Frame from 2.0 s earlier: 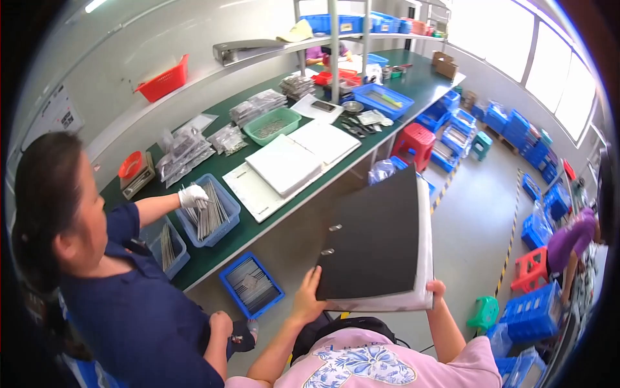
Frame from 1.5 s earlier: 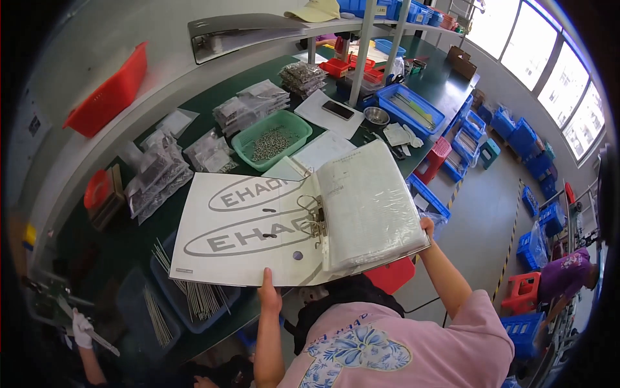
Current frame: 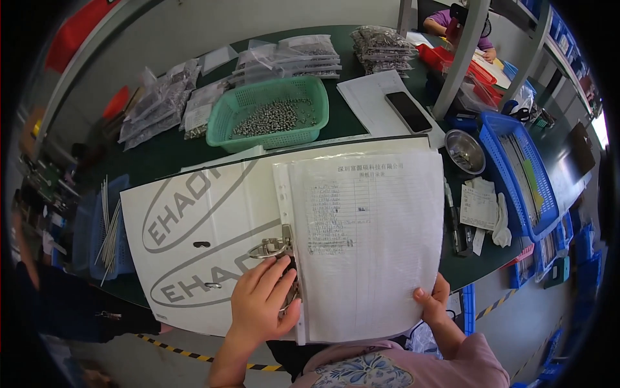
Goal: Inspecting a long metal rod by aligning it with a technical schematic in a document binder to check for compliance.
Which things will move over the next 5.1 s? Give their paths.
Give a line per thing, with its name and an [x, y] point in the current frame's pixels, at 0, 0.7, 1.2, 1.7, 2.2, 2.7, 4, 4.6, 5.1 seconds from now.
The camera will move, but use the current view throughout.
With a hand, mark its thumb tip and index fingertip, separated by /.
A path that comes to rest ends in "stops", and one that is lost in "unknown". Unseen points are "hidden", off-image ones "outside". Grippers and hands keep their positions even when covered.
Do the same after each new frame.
left hand: [293, 299]/[289, 274] [300, 299]/[289, 294] [298, 299]/[286, 296] [297, 304]/[289, 293] [291, 302]/[284, 294] [292, 300]/[287, 290] [290, 302]/[265, 288] [256, 288]/[232, 267] [244, 288]/[230, 271]
right hand: [416, 290]/[415, 274] [424, 309]/[426, 278] [422, 308]/[424, 276] [422, 308]/[425, 280] [421, 308]/[423, 280] [422, 309]/[423, 286] [419, 306]/[421, 281] [420, 304]/[422, 279] [415, 307]/[417, 284]

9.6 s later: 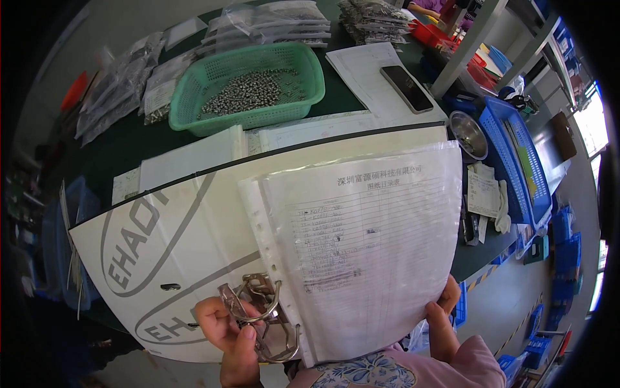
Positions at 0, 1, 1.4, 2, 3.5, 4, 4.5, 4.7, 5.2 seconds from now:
black ring binder with sleeved documents: [274, 248] [297, 262] [295, 254] [277, 252] [309, 244] [292, 237] [278, 243] [267, 238] [264, 241]
left hand: [251, 325]/[224, 303] [227, 266]/[212, 242] [360, 338]/[343, 314] [356, 341]/[339, 320] [322, 350]/[292, 317] [304, 357]/[283, 323] [351, 345]/[324, 321] [352, 346]/[327, 322] [353, 354]/[330, 333]
right hand: [433, 303]/[429, 273] [425, 270]/[424, 234] [415, 286]/[433, 243] [423, 291]/[443, 258] [512, 376]/[539, 372] unknown

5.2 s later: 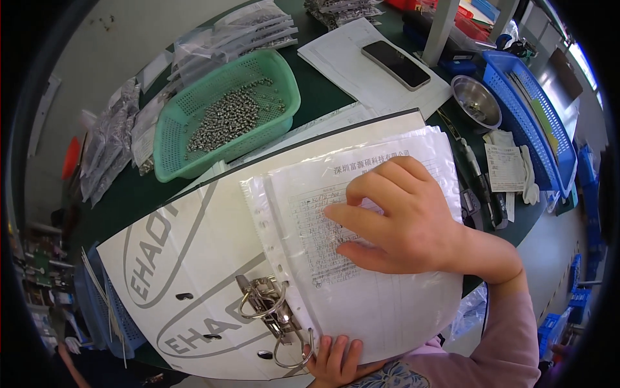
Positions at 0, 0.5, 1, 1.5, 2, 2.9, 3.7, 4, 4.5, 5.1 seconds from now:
black ring binder with sleeved documents: [279, 260] [280, 257] [279, 257] [278, 257] [278, 257] hidden [278, 256] [278, 256] [283, 246] [290, 264]
right hand: [357, 242]/[351, 219] [360, 245]/[348, 217] [363, 244]/[347, 208] [363, 242]/[349, 211] [362, 238]/[348, 221] [366, 243]/[356, 235] [374, 261]/[367, 256] [388, 283]/[369, 264] [398, 282]/[372, 257] [456, 296]/[460, 257]

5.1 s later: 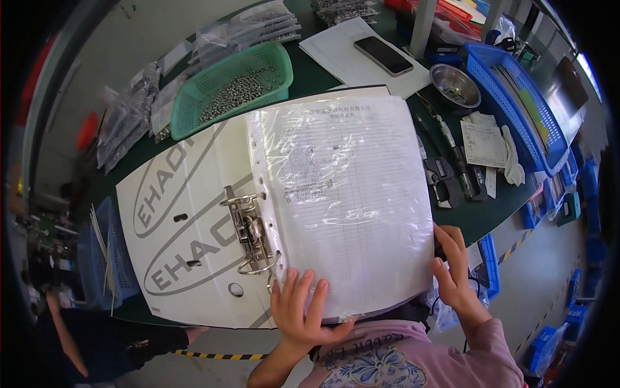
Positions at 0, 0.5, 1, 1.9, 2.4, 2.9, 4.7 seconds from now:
black ring binder with sleeved documents: [273, 213] [264, 220] [301, 220] [332, 216] [294, 212] [265, 238] [322, 218]
left hand: [353, 313]/[322, 283] [363, 277]/[342, 255] [260, 295]/[202, 286] [334, 220]/[319, 201] [263, 212]/[255, 234] [249, 283]/[242, 295] [352, 229]/[316, 173]
right hand: [429, 264]/[434, 227] [452, 218]/[435, 214] [419, 251]/[431, 204] [384, 292]/[371, 270] [425, 267]/[438, 223] [430, 282]/[424, 238] [382, 331]/[368, 301]

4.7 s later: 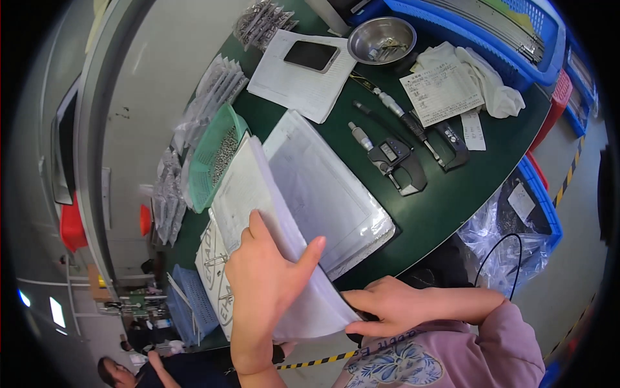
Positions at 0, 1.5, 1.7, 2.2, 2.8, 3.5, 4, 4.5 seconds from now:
black ring binder with sleeved documents: [266, 247] [247, 254] [248, 252] [253, 250] [246, 261] [260, 243] [259, 241] [254, 241]
left hand: [301, 246]/[256, 215] [270, 266]/[275, 248] [271, 265]/[276, 248] [272, 268]/[274, 250] [325, 310]/[298, 268] [342, 317]/[312, 298] [347, 314]/[314, 296] [341, 314]/[313, 296]
right hand: [353, 329]/[342, 301] [284, 197]/[277, 163] [287, 189]/[279, 162] [302, 173]/[300, 177] [305, 187]/[300, 163] [317, 180]/[322, 169] [318, 173]/[324, 164] [314, 176]/[315, 164]

